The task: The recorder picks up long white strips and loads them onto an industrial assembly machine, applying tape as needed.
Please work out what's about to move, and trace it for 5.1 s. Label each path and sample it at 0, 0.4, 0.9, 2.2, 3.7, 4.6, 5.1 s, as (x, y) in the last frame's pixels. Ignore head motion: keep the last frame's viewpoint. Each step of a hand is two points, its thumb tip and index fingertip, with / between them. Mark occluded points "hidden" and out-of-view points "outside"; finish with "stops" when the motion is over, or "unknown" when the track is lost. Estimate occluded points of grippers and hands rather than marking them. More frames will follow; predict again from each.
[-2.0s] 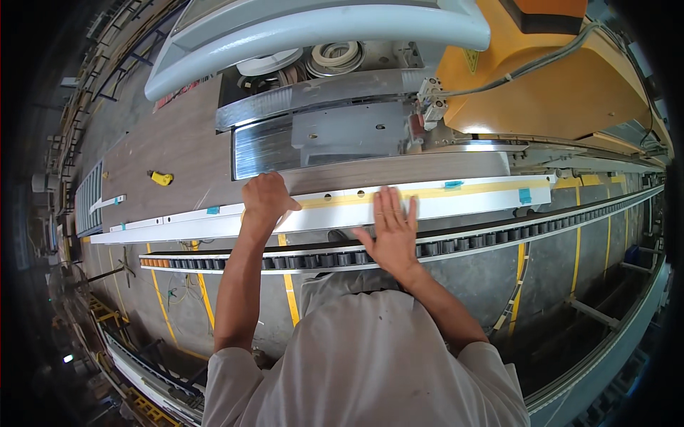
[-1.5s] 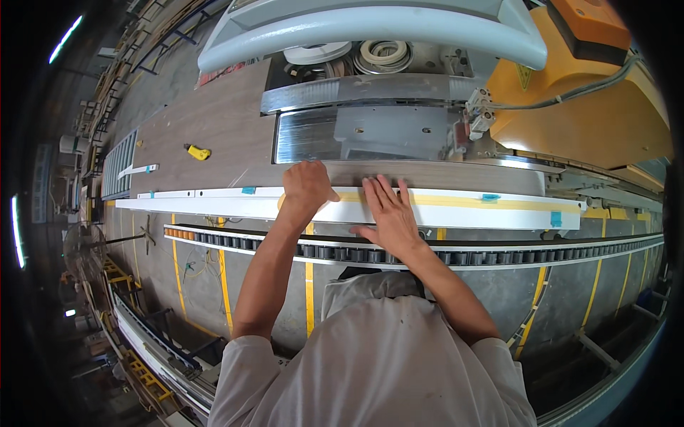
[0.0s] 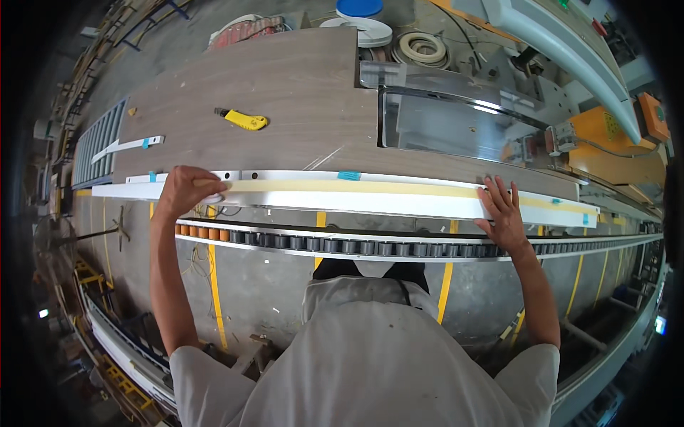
roll of yellowish masking tape: (199, 194) (212, 197) (218, 196) (209, 193) (185, 192) (189, 194) (191, 194)
left hand: (224, 186)/(221, 182) (236, 190)/(225, 185) (242, 187)/(231, 181) (231, 185)/(219, 178) (204, 180)/(202, 179) (210, 187)/(195, 183) (212, 188)/(196, 183)
right hand: (477, 223)/(482, 190) (433, 221)/(446, 177) (353, 215)/(347, 165) (481, 223)/(503, 197) unknown

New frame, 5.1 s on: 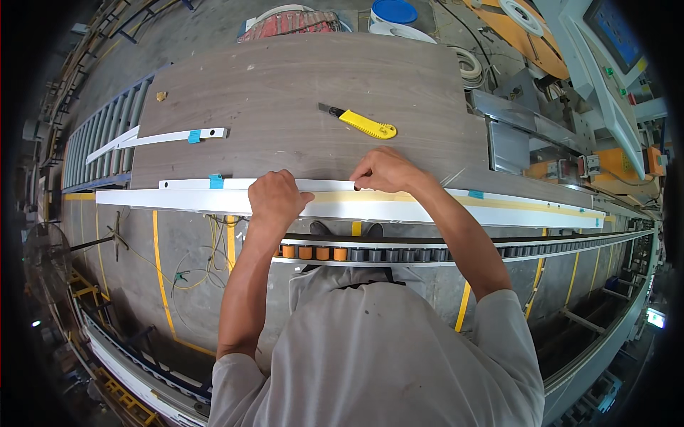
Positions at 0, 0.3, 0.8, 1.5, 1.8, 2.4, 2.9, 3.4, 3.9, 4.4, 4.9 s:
roll of yellowish masking tape: (278, 205) (277, 203) (279, 199) (282, 201) (278, 201) (312, 195) (137, 187) (150, 197) stops
left hand: (311, 198)/(284, 191) (310, 199)/(284, 189) (311, 194)/(286, 184) (307, 192)/(285, 181) (303, 193)/(282, 183) (331, 190)/(314, 178) (160, 183)/(164, 179) (162, 193)/(157, 191) (167, 190)/(161, 186) stops
right hand: (361, 184)/(356, 180) (362, 183)/(357, 181) (384, 180)/(383, 166) (334, 238)/(345, 199) (407, 228)/(435, 195) (321, 226)/(341, 189) (334, 228)/(342, 190) (338, 230)/(346, 190) (291, 227)/(318, 194) (189, 223)/(200, 187) (174, 224)/(180, 187)

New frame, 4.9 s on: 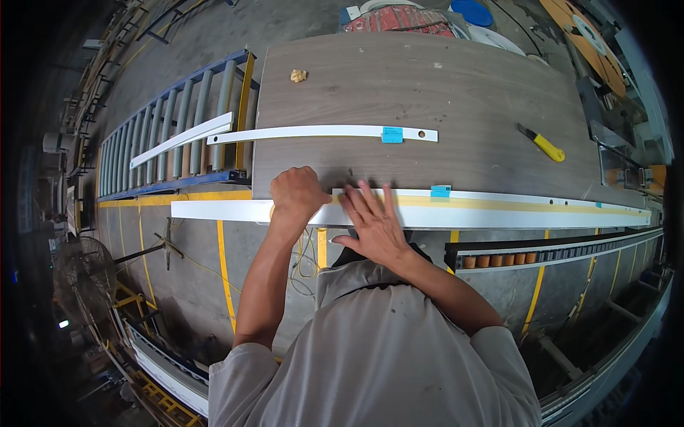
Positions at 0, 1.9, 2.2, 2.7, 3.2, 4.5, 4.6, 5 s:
roll of yellowish masking tape: (295, 203) hidden (280, 232) (281, 236) (280, 233) (271, 213) (267, 213) (242, 204)
narrow white strip with holes and blue label: (321, 130) (234, 181) (233, 192) (227, 193) (232, 193) (217, 197) stops
right hand: (338, 243)/(349, 196) (311, 187)/(306, 187) (313, 191)/(307, 189) (310, 194)/(297, 190) (315, 193)/(301, 189) (336, 228)/(310, 178) (336, 228)/(312, 179) (342, 225)/(319, 178)

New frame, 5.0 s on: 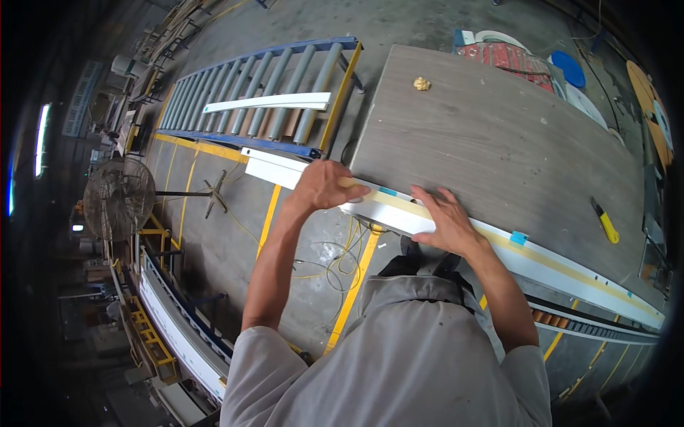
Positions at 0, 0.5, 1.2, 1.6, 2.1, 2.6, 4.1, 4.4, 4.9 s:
roll of yellowish masking tape: (329, 187) (331, 192) (337, 189) (332, 189) (339, 186) (326, 189) (400, 197) (456, 218) (450, 216)
long wide white board: (502, 256) (502, 256) (502, 256) (502, 256) (502, 256) (502, 256) (514, 260) (536, 265) (523, 268)
narrow white strip with holes and blue label: (312, 170) (325, 175) (326, 175) (325, 175) (330, 174) (323, 176) (399, 188) (431, 205) (433, 203)
left hand: (363, 192)/(345, 186) (364, 193)/(342, 188) (364, 192)/(350, 182) (361, 194)/(342, 183) (365, 194)/(349, 179) (355, 194)/(345, 179) (425, 208)/(406, 194) (476, 227)/(465, 211) (475, 226)/(457, 209)

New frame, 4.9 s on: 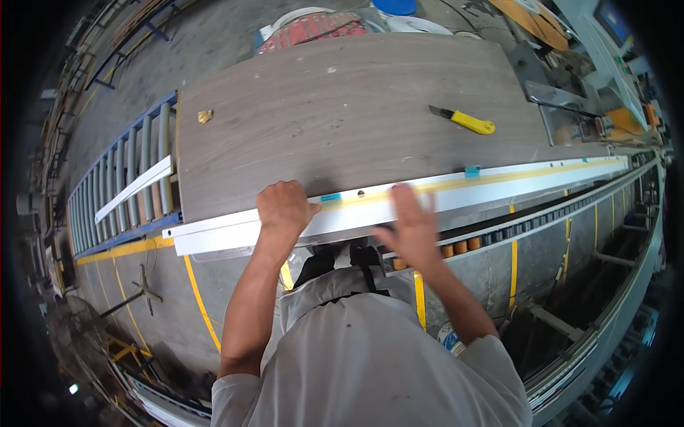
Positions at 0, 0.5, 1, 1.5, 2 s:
roll of yellowish masking tape: (286, 213) (312, 205) (145, 235) (155, 238) (161, 238)
left hand: (316, 209)/(292, 203) (331, 205)/(317, 201) (166, 229)/(173, 225) (172, 234)/(169, 228) (177, 234)/(173, 230)
right hand: (373, 233)/(393, 191) (336, 235)/(357, 193) (368, 235)/(371, 192) (246, 253)/(235, 203) (217, 254)/(196, 222)

